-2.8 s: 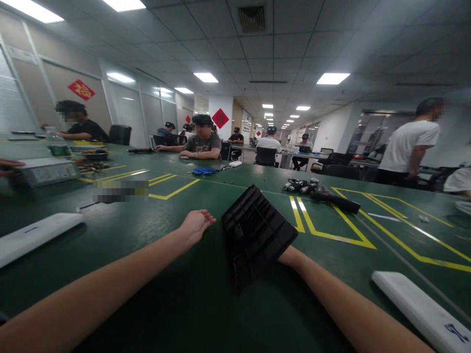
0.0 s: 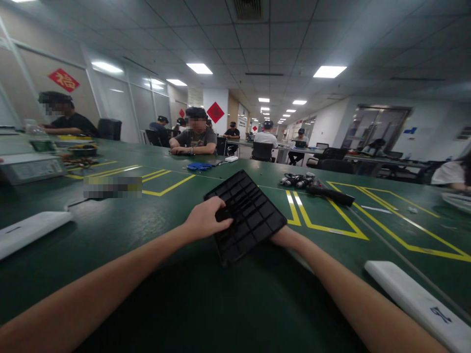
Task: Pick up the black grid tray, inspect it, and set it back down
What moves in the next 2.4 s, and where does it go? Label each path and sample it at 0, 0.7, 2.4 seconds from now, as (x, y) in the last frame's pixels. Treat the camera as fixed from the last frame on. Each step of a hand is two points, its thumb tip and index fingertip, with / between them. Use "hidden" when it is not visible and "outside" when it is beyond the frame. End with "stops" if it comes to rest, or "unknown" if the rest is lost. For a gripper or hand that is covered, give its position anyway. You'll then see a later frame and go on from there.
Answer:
black grid tray: (245, 216) (191, 202) hidden
left hand: (228, 219)/(223, 210) (206, 207)/(216, 200) unknown
right hand: (260, 224)/(253, 206) (271, 213)/(276, 199) (287, 214)/(291, 212)

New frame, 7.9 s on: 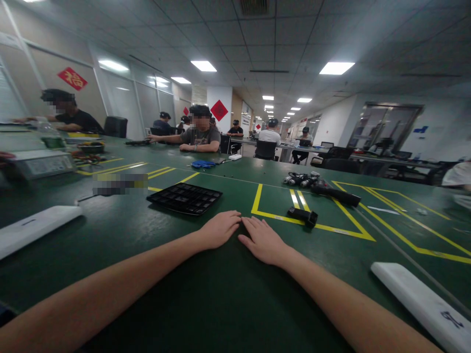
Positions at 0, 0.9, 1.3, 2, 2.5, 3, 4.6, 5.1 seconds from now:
black grid tray: (185, 198) (185, 198) (190, 199) (254, 219) (259, 223) (260, 227) stops
left hand: (238, 226)/(243, 221) (229, 223)/(237, 224) (191, 191)/(186, 196) (240, 218)/(236, 214) (245, 227)/(240, 218) (230, 210)/(231, 208) (240, 222)/(239, 225) (240, 220)/(235, 218)
right hand: (238, 237)/(238, 220) (295, 214)/(298, 209) (294, 214)/(297, 209) (254, 225)/(249, 213) (254, 233)/(243, 218) (254, 237)/(245, 215) unknown

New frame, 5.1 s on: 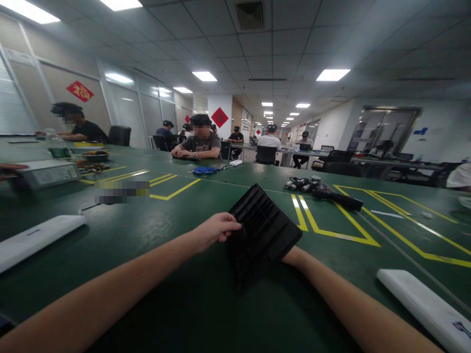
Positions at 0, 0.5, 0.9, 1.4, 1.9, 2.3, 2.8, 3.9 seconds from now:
black grid tray: (263, 233) (251, 224) (191, 205) (195, 205) (195, 205) (195, 204) (215, 214) (267, 238)
left hand: (241, 228)/(236, 225) (237, 227)/(229, 219) (197, 205)/(184, 208) (230, 227)/(243, 225) (238, 224)/(233, 224) (225, 205)/(221, 211) unknown

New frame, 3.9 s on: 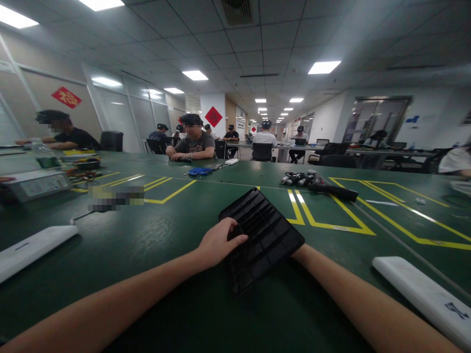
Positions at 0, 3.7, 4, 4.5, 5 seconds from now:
black grid tray: (260, 236) (259, 232) (239, 211) (190, 209) (189, 209)
small black clamp handle: hidden hidden (272, 215) (301, 215) (304, 217)
left hand: (246, 235)/(238, 228) (245, 238)/(237, 227) (229, 215)/(219, 213) (196, 203)/(188, 207) (238, 235)/(246, 228)
right hand: (256, 233)/(245, 222) (251, 242)/(240, 229) (265, 222)/(259, 208) (292, 215)/(295, 204) (246, 236)/(247, 223)

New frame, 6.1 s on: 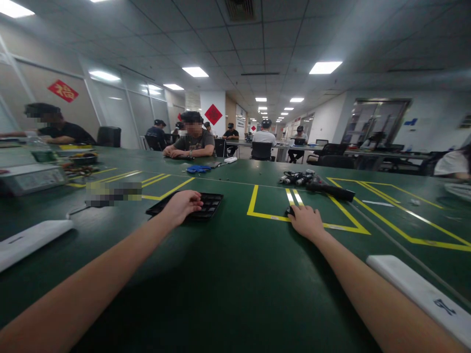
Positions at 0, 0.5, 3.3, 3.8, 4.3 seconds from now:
black grid tray: (186, 205) (186, 204) (253, 232) stops
left hand: (199, 199)/(204, 202) (196, 205)/(183, 210) (235, 226)/(229, 231) (236, 228)/(232, 230) (232, 231)/(231, 230)

